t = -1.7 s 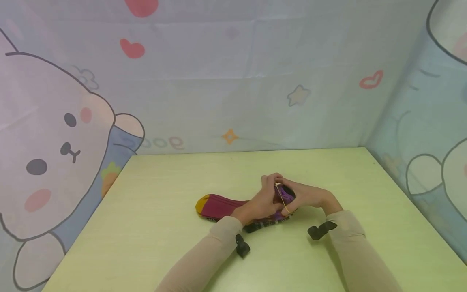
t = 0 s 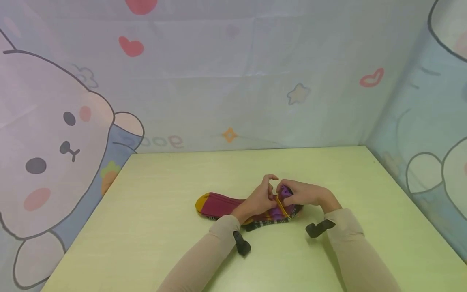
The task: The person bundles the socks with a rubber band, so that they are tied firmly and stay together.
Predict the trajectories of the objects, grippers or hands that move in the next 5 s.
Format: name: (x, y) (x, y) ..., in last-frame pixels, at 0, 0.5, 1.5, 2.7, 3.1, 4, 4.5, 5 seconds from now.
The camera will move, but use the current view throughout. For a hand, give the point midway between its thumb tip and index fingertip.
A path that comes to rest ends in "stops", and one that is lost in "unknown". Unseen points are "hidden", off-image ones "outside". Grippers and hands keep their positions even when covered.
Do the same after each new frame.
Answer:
yellow rubber band: (281, 204) (287, 208) (290, 207) hidden hidden (290, 202) (293, 206) (304, 192)
left hand: (272, 188) (278, 183) (285, 195) (282, 201) (284, 195) (281, 196) stops
right hand: (276, 195) (278, 188) (280, 183) (280, 186) (277, 191) (283, 196) (289, 201) (302, 186)

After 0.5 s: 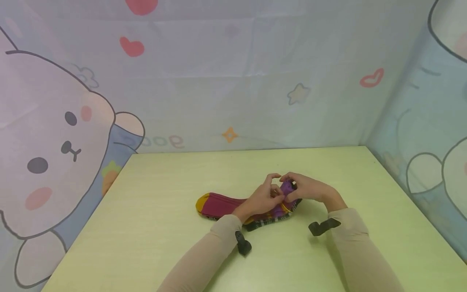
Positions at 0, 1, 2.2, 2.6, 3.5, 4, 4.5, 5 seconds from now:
yellow rubber band: (287, 208) (290, 207) hidden hidden (291, 202) (293, 206) (304, 192) (305, 192)
left hand: (278, 183) (285, 195) (282, 201) (284, 195) (281, 196) stops
right hand: (278, 187) (280, 183) (280, 186) (277, 191) (283, 196) (289, 201) (302, 186) (298, 185)

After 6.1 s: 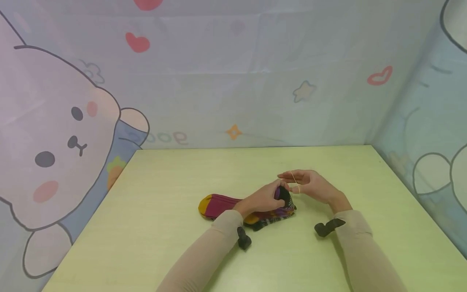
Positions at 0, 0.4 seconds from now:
yellow rubber band: (296, 182) (288, 191)
right hand: (282, 179) (278, 190)

